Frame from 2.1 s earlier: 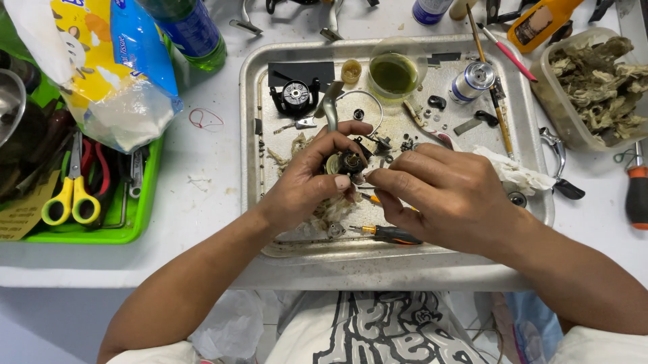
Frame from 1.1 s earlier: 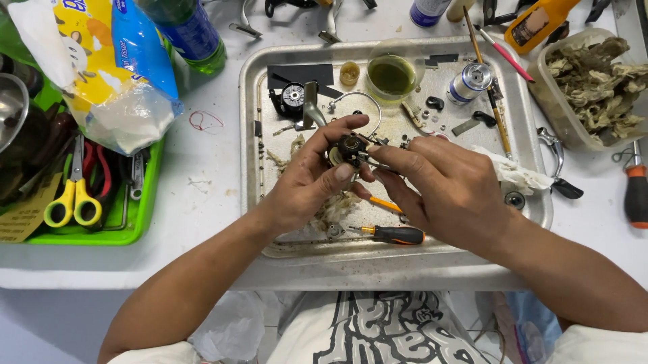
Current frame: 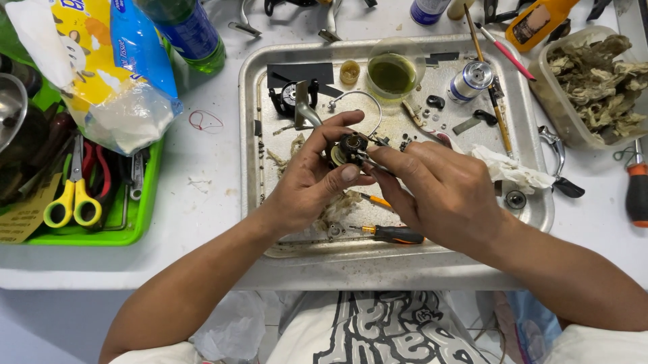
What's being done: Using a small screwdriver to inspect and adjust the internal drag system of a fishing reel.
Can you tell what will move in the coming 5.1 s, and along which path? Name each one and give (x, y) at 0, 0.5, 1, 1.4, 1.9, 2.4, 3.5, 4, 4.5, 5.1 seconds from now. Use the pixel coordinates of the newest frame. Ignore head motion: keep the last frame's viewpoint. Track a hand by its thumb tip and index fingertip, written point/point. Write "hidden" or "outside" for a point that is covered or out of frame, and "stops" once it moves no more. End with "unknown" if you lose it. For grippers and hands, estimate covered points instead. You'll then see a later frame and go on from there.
fishing reel body with metal foot: (348, 149) (329, 132) (324, 125) (314, 118) (318, 119) (321, 122) (317, 127) stops
small black and orange screwdriver: (392, 235) (392, 235) (392, 235) (392, 235) (387, 235) (384, 235) (378, 174) (380, 178) (386, 173) (378, 170)
metal tweezers: (373, 165) (414, 152) (439, 188) (462, 206) stops
round black bearing cap: (353, 142) (332, 126) (327, 119) (316, 112) (320, 114) (321, 113) (321, 120) stops
left hand: (353, 170)/(359, 137) (338, 148)/(341, 112) (332, 140)/(336, 104) (320, 135)/(324, 98) (320, 137)/(331, 98) (312, 137)/(334, 106) (330, 148)/(328, 104) (331, 151)/(328, 113) (331, 149)/(332, 113) (334, 150)/(325, 117)
right hand: (379, 168)/(378, 153) (415, 160)/(415, 146) (445, 187)/(450, 173) (361, 216)/(358, 196) (350, 208)/(354, 208) (389, 240)/(410, 228) (378, 170)/(382, 147) (359, 178)/(372, 146) (361, 175)/(361, 141) (360, 170)/(369, 147)

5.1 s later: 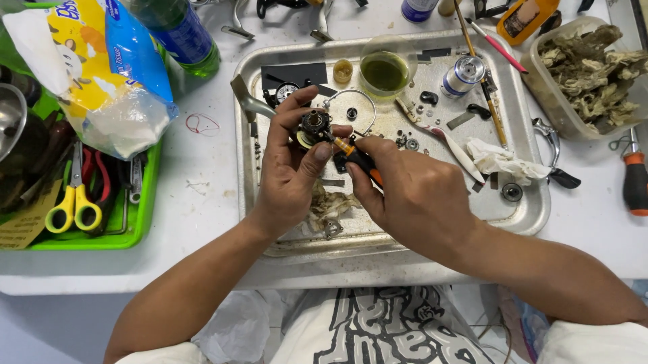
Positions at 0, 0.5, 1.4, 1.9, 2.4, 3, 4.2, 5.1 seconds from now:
fishing reel body with metal foot: (313, 127) (312, 126) (313, 132) (318, 136) (313, 134) (320, 136) (318, 148) (314, 146)
small black and orange screwdriver: (360, 160) (362, 160) (373, 165) (376, 166) (363, 166) (372, 166) (366, 172) (361, 171)
round black bearing cap: (315, 121) (315, 119) (312, 125) (318, 129) (312, 127) (319, 129) (318, 145) (314, 141)
left hand: (327, 147)/(318, 115) (324, 144)/(319, 113) (306, 144)/(331, 122) (318, 153)/(337, 124) (310, 149)/(333, 110) (317, 152)/(343, 114) (326, 163)/(341, 148) (319, 162)/(337, 147)
right hand: (354, 167)/(363, 144) (351, 166)/(358, 153) (360, 173)/(364, 144) (362, 173)/(364, 145) (353, 172)/(347, 142) (360, 174)/(360, 145) (357, 177)/(350, 155) (351, 177)/(346, 154)

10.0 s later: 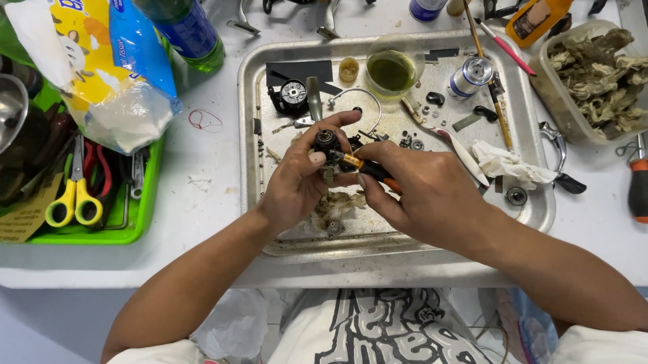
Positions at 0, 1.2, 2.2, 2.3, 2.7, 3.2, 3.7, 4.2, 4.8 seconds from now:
fishing reel body with metal foot: (325, 145) (336, 151) (345, 168) (347, 168) (349, 166) (330, 156) (340, 175) (343, 179) (345, 180)
small black and orange screwdriver: (373, 170) (422, 147) (397, 163) (397, 164) (420, 150) (402, 166) (420, 138) (455, 156) (443, 175)
round black bearing cap: (325, 138) (338, 145) (358, 165) (359, 165) (382, 148) (393, 174) (389, 180) stops
brass pinion gear shaft: hidden hidden hidden hidden (356, 166) (333, 154) (345, 175) (347, 179) (348, 180)
left hand: (322, 161)/(349, 145) (337, 163)/(357, 151) (354, 189)/(367, 155) (353, 190)/(368, 154) (354, 188)/(369, 159) (336, 173)/(354, 149) (345, 195)/(363, 168) (347, 199)/(364, 173) (346, 200)/(369, 179)
right hand: (363, 176)/(357, 155) (403, 157)/(408, 129) (366, 179)/(367, 152) (368, 180)/(366, 152) (383, 171)/(386, 139) (400, 188)/(396, 168) (389, 149)/(396, 129) (426, 168)/(417, 142) (418, 196)/(418, 161)

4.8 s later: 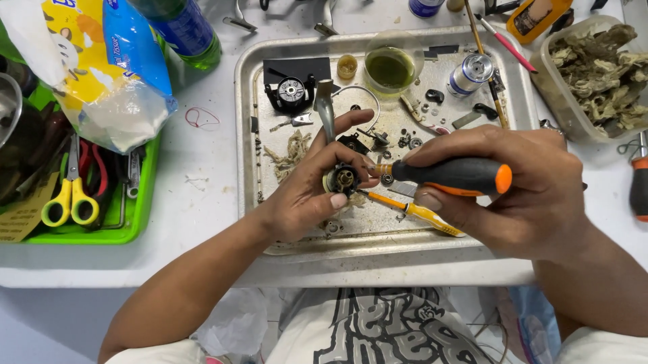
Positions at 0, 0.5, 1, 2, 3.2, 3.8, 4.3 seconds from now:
fishing reel body with metal foot: (342, 179) (345, 186) (347, 187) (348, 180) (356, 175) (354, 172) (350, 170)
small black and orange screwdriver: (442, 174) (418, 179) (416, 183) (477, 166) (409, 164) (407, 161) (434, 133)
brass pinion gear shaft: (345, 179) (349, 187) (351, 188) (354, 177) (369, 169) (369, 167) (380, 148)
left hand: (344, 199)/(368, 178) (348, 206)/(373, 178) (348, 205)/(373, 181) (358, 210)/(372, 178) (370, 204)/(381, 167) (369, 198)/(379, 169) (365, 196)/(372, 171)
right hand: (416, 195)/(417, 160) (396, 198)/(395, 168) (393, 203)/(391, 171) (452, 179)/(443, 156) (375, 176)/(373, 159) (375, 172)/(377, 159) (395, 143)/(395, 133)

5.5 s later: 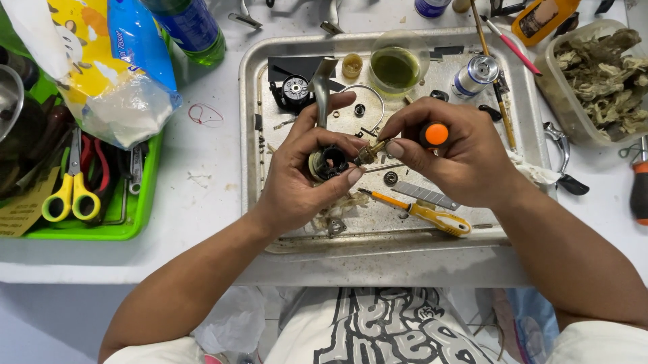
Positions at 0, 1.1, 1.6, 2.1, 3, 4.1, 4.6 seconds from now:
fishing reel body with metal foot: (328, 164) (329, 166) (319, 153) (321, 152) (335, 172) (334, 175) (332, 165)
small black and orange screwdriver: (434, 134) (412, 166) (458, 136) (451, 147) (455, 168) (445, 173) (454, 146)
brass pinion gear shaft: (371, 152) (372, 162) (361, 149) (362, 148) (381, 167) (382, 168) (378, 160)
small metal cylindrical sleeve: (364, 155) (368, 163) (410, 136) hidden hidden hidden hidden
left hand: (358, 170)/(360, 153) (359, 173)/(361, 160) (351, 160)/(352, 149) (352, 161)/(351, 149) (361, 180)/(363, 163) (359, 183)/(362, 165) (356, 174)/(359, 159)
right hand: (389, 148)/(386, 137) (370, 173)/(368, 152) (410, 151)/(410, 125) (457, 159)/(461, 154) (412, 184)/(412, 141) (402, 172)/(401, 156) (469, 157)/(467, 155)

